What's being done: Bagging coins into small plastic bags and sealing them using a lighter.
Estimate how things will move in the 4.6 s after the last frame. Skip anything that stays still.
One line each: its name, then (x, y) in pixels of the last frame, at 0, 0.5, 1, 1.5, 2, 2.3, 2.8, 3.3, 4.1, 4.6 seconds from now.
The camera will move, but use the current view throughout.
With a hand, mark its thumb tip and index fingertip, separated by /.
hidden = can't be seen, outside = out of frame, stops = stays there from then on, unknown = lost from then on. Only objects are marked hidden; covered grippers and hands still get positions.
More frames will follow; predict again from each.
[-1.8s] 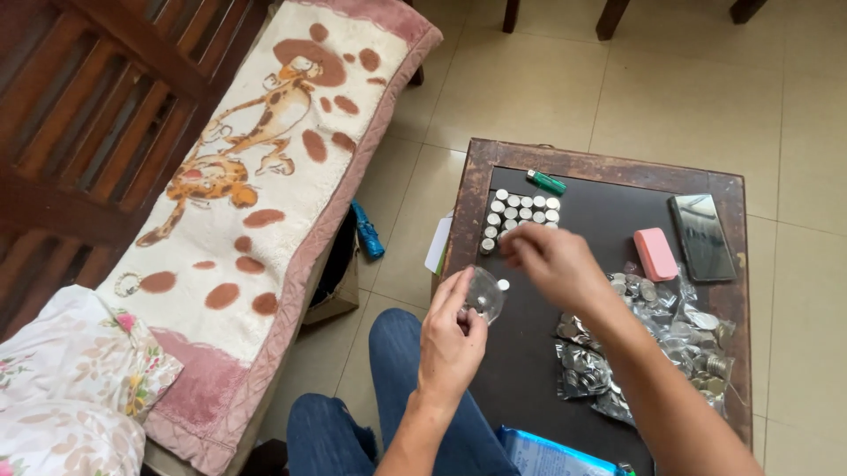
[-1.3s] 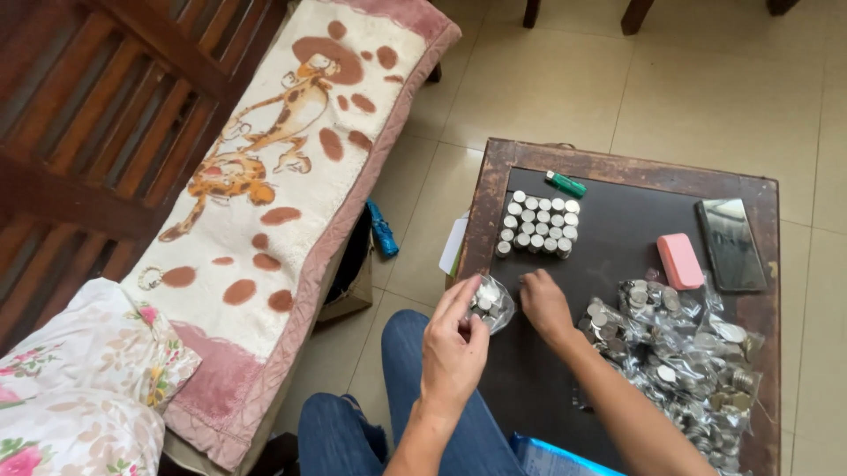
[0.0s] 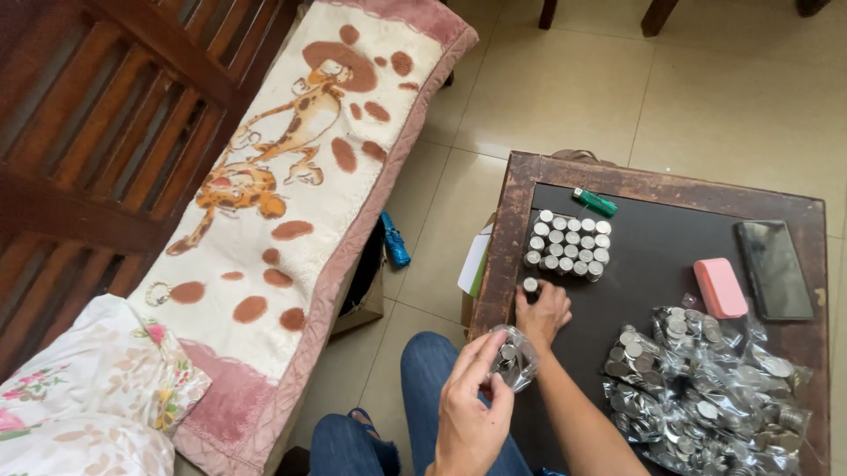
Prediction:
clear plastic bag of coins: (512, 358) (527, 359) (527, 352) (527, 359) (498, 370) (514, 467) (537, 388) (555, 364) (545, 324) (546, 343)
stack of silver coins: (531, 287) (551, 312) (576, 343) hidden hidden hidden hidden hidden hidden hidden
left hand: (490, 377)/(505, 333) (503, 376)/(518, 333) (507, 366)/(517, 324) (517, 375)/(522, 330) (468, 355)/(498, 336) (422, 372)/(457, 320) (471, 377)/(501, 341) (495, 368)/(507, 338) (518, 362)/(517, 342) (535, 345)/(534, 339)
right hand: (519, 288)/(536, 283) (539, 344)/(547, 311) (554, 332)/(550, 311) (529, 367)/(515, 317) (511, 354)/(520, 358) (514, 406)/(534, 429) (671, 396)/(676, 397) outside (535, 346)/(530, 343) (551, 360)/(548, 354)

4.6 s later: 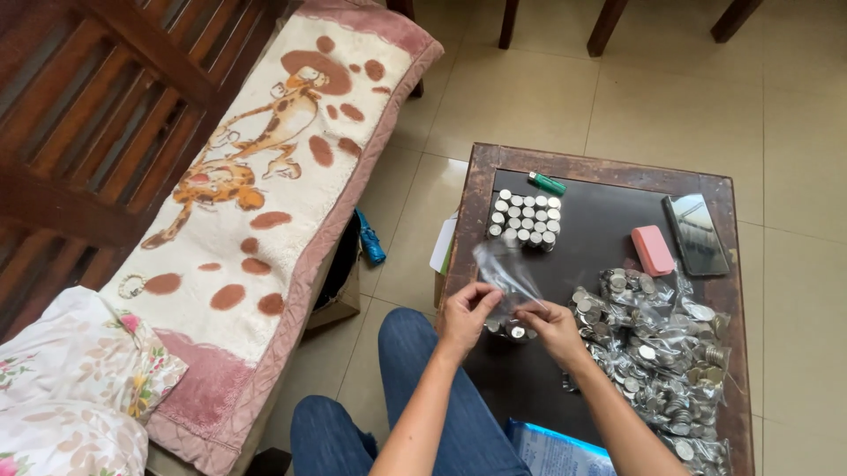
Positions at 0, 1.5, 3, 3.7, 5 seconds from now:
left hand: (499, 292)/(498, 288) (512, 334)/(510, 314) (493, 303)/(497, 304) (482, 318)/(499, 322) (496, 325)/(497, 314)
right hand: (515, 312)/(512, 307) (523, 314)/(520, 308) (527, 320)/(530, 311) (538, 319)/(532, 310) (533, 329)/(532, 315)

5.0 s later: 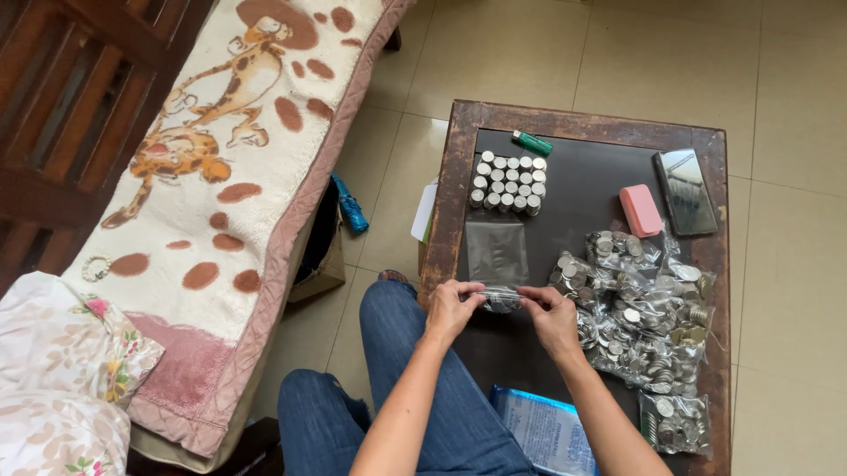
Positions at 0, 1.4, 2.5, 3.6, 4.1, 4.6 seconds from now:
left hand: (482, 298)/(483, 287) (497, 302)/(498, 298) (495, 303)/(494, 299) (481, 301)/(485, 281) (480, 297)/(479, 295) (499, 299)/(504, 295)
right hand: (519, 301)/(518, 287) (504, 302)/(503, 300) (502, 297)/(504, 299) (509, 296)/(512, 301) (510, 298)/(513, 303) (517, 298)/(516, 301)

